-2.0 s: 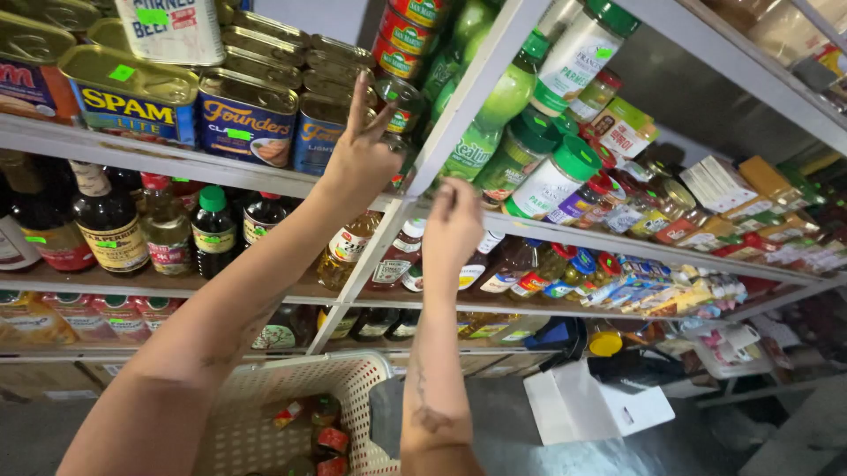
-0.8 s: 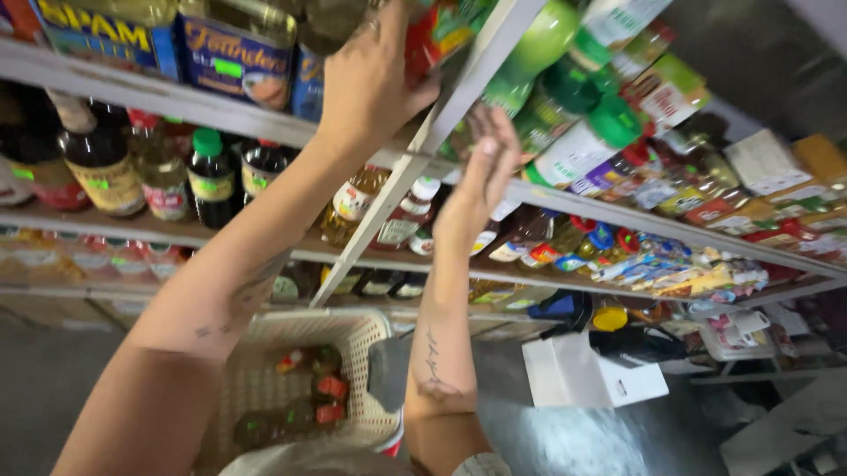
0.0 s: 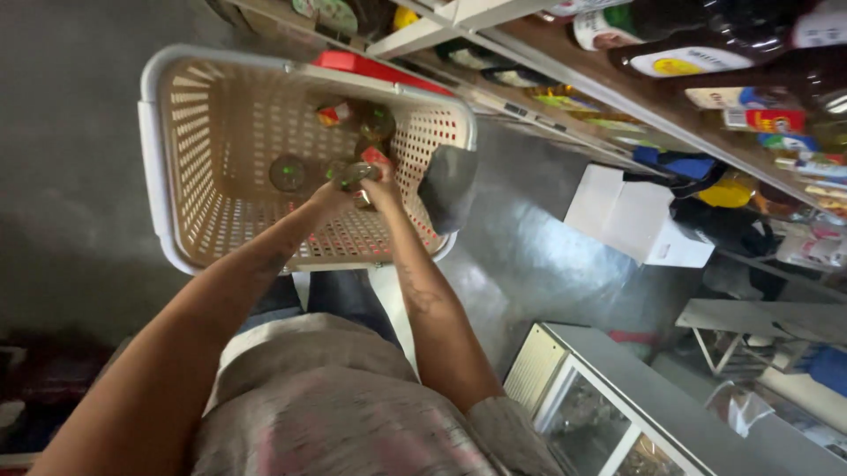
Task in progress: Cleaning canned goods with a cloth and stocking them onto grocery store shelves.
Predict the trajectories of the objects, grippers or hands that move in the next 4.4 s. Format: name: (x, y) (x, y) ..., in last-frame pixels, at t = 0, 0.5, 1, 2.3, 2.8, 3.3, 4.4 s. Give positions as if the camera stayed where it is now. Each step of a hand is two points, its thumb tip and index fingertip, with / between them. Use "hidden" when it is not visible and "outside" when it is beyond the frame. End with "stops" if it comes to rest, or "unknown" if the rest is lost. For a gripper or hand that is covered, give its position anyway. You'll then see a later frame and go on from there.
stack of small red cans: hidden hidden hidden hidden (353, 132) (329, 167) hidden
left hand: (354, 199)/(359, 186) (374, 195)/(370, 149) unknown
right hand: (361, 179)/(371, 161) (378, 153)/(373, 132) unknown

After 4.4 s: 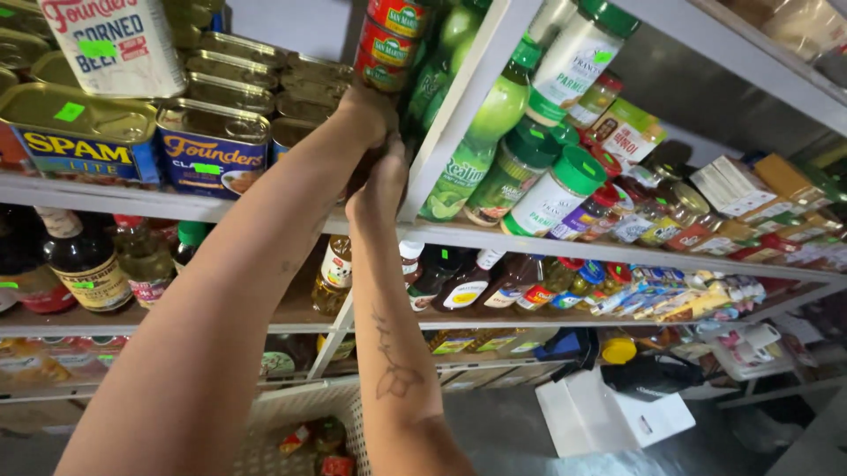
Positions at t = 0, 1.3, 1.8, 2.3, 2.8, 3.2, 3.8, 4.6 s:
stack of small red cans: hidden (310, 343) outside hidden hidden hidden hidden hidden
stack of small red cans: (390, 44) (390, 44) (390, 44) (390, 44) (390, 44) (410, 10) outside (274, 355)
left hand: (388, 123)/(384, 111) (311, 361)/(282, 325) outside (312, 422)/(302, 414) (356, 33)/outside outside outside (292, 385)/(254, 331)
right hand: (397, 131)/(381, 127) (315, 367)/(347, 318) outside (303, 432)/(298, 428) (358, 64)/(390, 32) (393, 22)/(423, 5) (374, 7)/outside (281, 402)/(298, 334)

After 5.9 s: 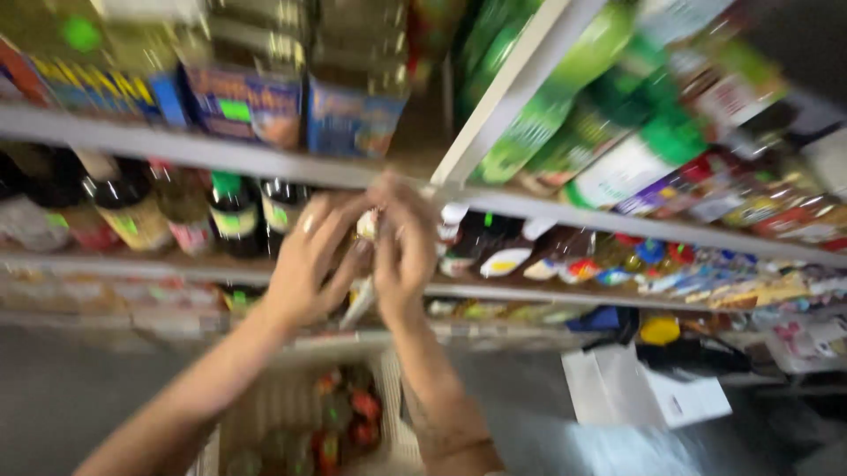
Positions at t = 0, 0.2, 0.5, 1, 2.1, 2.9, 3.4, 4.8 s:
stack of small red cans: (430, 33) (430, 33) (430, 33) outside (311, 61) (315, 424) hidden hidden
left hand: (373, 242)/(377, 201) (429, 1)/outside outside outside (363, 113)/(312, 33) (323, 446)/(290, 420) (349, 339)/(347, 324) (433, 11)/(438, 15)
right hand: (386, 214)/(377, 188) (441, 0)/outside outside outside (334, 119)/(395, 39) (342, 411)/(344, 408) (346, 334)/(343, 322) outside

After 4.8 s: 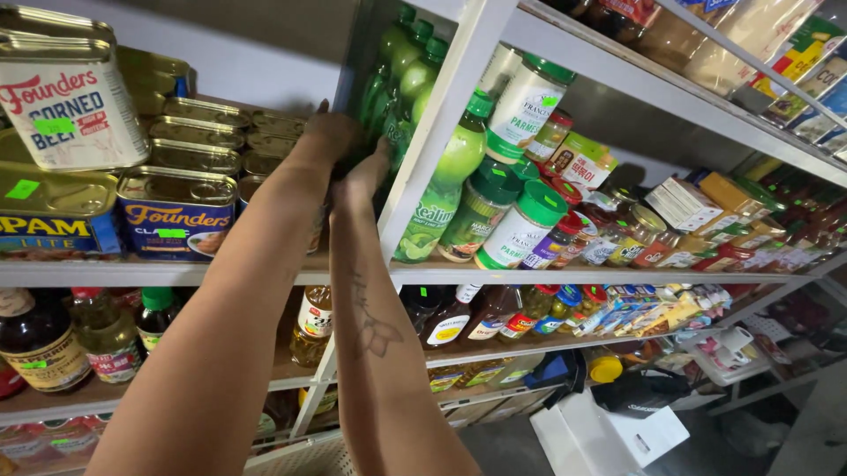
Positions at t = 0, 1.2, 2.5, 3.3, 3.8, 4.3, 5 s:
row of blue luncheon meat cans: (271, 152) (271, 152) (271, 152) (264, 115) (273, 91) (289, 108) (285, 99)
left hand: (345, 135)/(350, 137) (274, 459)/(244, 445) (229, 219)/(225, 183) (271, 146)/(260, 128) (283, 115)/(278, 99) (270, 79)/(272, 77) (270, 95)/(275, 76)
right hand: (388, 113)/(368, 124) outside/(272, 419) (281, 220)/(260, 167) (286, 131)/(283, 110) (293, 118)/(288, 106) (324, 100)/(313, 103) (308, 126)/(312, 112)

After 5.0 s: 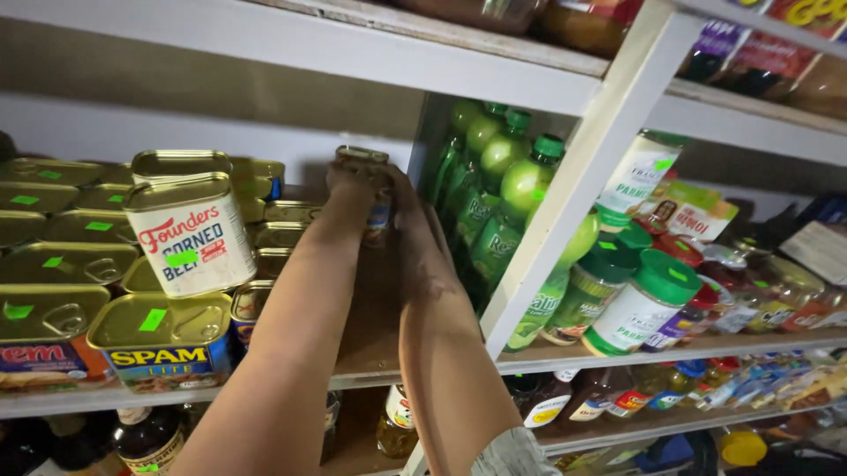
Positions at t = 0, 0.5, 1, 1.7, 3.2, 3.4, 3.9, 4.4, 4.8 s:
grey cleaning cloth: hidden hidden hidden hidden (389, 243) (400, 306) (400, 233) (382, 234) (408, 302)
row of blue luncheon meat cans: (365, 182) (341, 168) (315, 159) hidden hidden (301, 147) (301, 147) (301, 147) hidden
left hand: (351, 180)/(355, 162) (386, 208)/(379, 177) (354, 199)/(330, 162) (427, 348)/(443, 298) (369, 302)/(370, 259) (376, 322)/(375, 332) (391, 281)/(391, 281) (401, 293)/(395, 286) (439, 387)/(426, 386)
right hand: (388, 206)/(391, 193) (397, 209)/(398, 186) (404, 216)/(403, 189) (410, 292)/(406, 257) (403, 300)/(399, 282) (413, 310)/(405, 313) (400, 248)/(401, 248) (386, 233)/(387, 230) (468, 302)/(439, 326)

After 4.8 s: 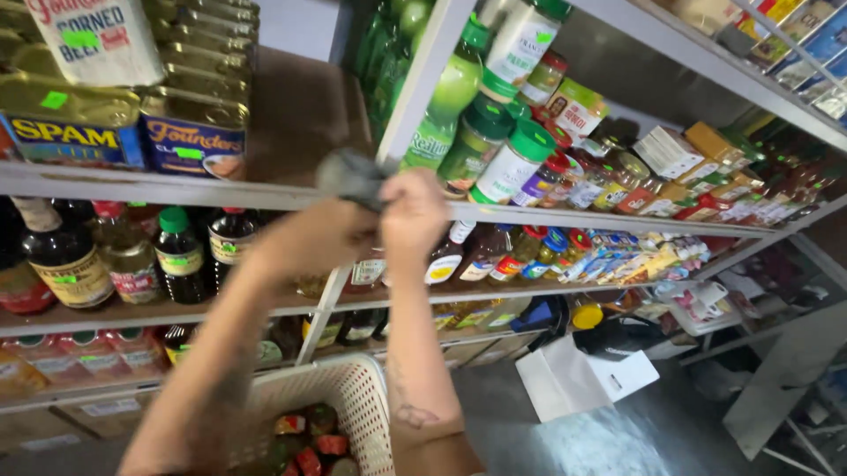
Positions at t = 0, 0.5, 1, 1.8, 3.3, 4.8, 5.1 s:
grey cleaning cloth: (352, 180) (421, 255) (413, 243) (412, 244) (340, 116) (314, 169) (338, 129)
green lime juice bottle: (445, 103) (464, 107) (446, 97) (445, 102) stops
left hand: (377, 251)/(365, 252) (458, 179)/(418, 156) (445, 177)/(409, 170) (444, 185)/(399, 150) (332, 113)/(338, 81) (312, 114)/(310, 115) (311, 71)/(302, 95)
right hand: (409, 174)/(382, 193) (447, 172)/(440, 167) (437, 170)/(437, 162) (440, 176)/(440, 166) (356, 163)/(350, 134) (328, 157)/(311, 126) (307, 157)/(310, 151)

